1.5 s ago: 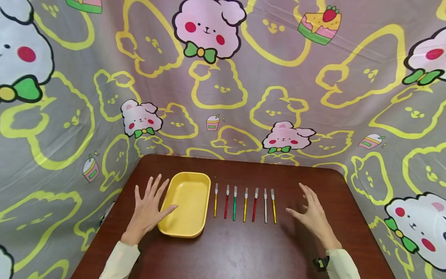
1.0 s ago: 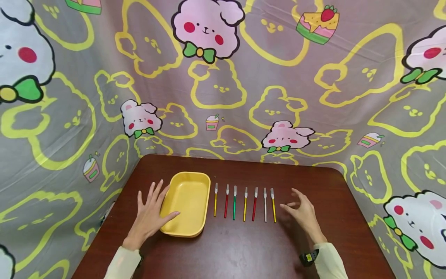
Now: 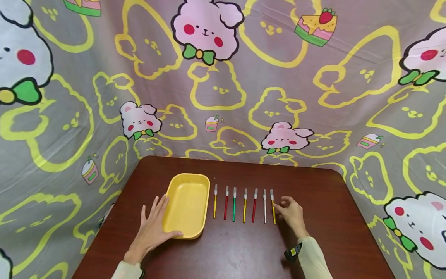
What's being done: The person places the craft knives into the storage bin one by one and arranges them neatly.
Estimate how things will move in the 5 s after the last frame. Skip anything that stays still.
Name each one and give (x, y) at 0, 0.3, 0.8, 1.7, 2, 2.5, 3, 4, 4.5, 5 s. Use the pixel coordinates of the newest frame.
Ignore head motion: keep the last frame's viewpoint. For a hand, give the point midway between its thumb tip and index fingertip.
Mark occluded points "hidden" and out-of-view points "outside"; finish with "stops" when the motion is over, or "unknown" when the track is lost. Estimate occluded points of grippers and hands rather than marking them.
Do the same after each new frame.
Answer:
gold craft knife: (273, 207) (273, 207) (273, 207) (274, 207) (274, 206) (274, 206) (269, 201) (244, 197) (230, 196) (218, 198)
right hand: (278, 203) (277, 205) (276, 207) (274, 208) (275, 208) (276, 208) (271, 203) (244, 200) (229, 198) (218, 201)

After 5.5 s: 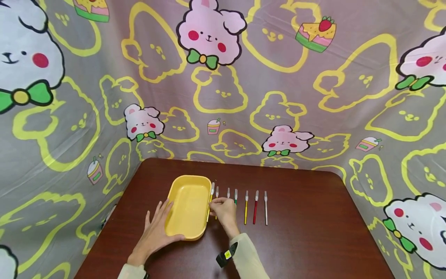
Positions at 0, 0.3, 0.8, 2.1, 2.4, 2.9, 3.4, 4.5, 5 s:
gold craft knife: (210, 202) (204, 205) (196, 206) (175, 217) stops
right hand: (209, 204) (203, 206) (195, 207) (174, 217) (174, 220) (175, 223) (175, 223) (182, 210) (195, 205)

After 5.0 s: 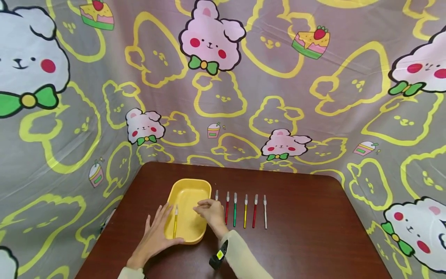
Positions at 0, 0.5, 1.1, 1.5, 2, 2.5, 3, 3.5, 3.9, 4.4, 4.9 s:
silver craft knife: (266, 212) (266, 212) (266, 212) (266, 212) (266, 212) (266, 212) (266, 212) (265, 212) (265, 212) (265, 211) (257, 207)
right hand: (195, 207) (212, 206) (236, 206) (245, 207) (255, 210) (263, 211) (267, 212) (265, 213) (265, 213) (266, 212) (258, 208)

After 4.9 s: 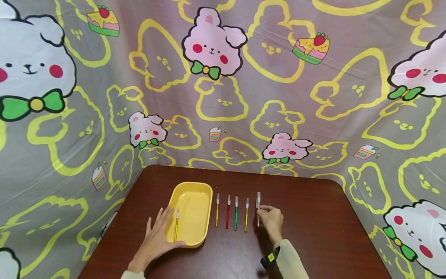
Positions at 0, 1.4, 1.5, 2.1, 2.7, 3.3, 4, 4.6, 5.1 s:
silver craft knife: (259, 210) (222, 208) (221, 208) (206, 210) (195, 213) (188, 218) (183, 223) (184, 224) (181, 225)
right hand: (259, 211) (222, 211) (220, 211) (206, 213) (195, 216) (187, 219) (182, 226) stops

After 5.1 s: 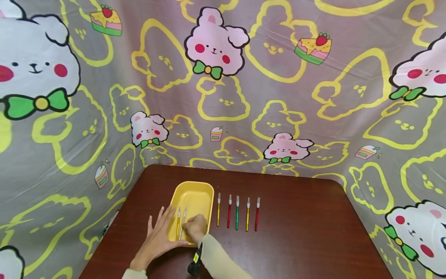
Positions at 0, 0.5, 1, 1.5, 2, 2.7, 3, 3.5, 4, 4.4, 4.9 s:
right hand: (183, 225) (184, 219) (195, 212) (208, 208) (220, 206) (234, 208) (239, 209) (246, 210) (251, 213) (254, 214) (257, 216)

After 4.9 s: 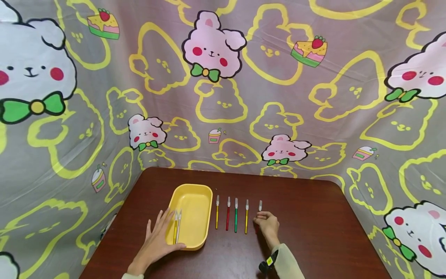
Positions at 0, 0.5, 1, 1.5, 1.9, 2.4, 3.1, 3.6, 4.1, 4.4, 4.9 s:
red craft knife: (259, 217) (259, 218) (259, 217) (258, 217) (257, 216) (248, 213) (227, 212) (213, 212) (203, 214) (200, 214) (190, 219)
right hand: (256, 218) (258, 219) (259, 220) (259, 220) (257, 219) (249, 215) (227, 215) (212, 216) (203, 216) (199, 216) (188, 222)

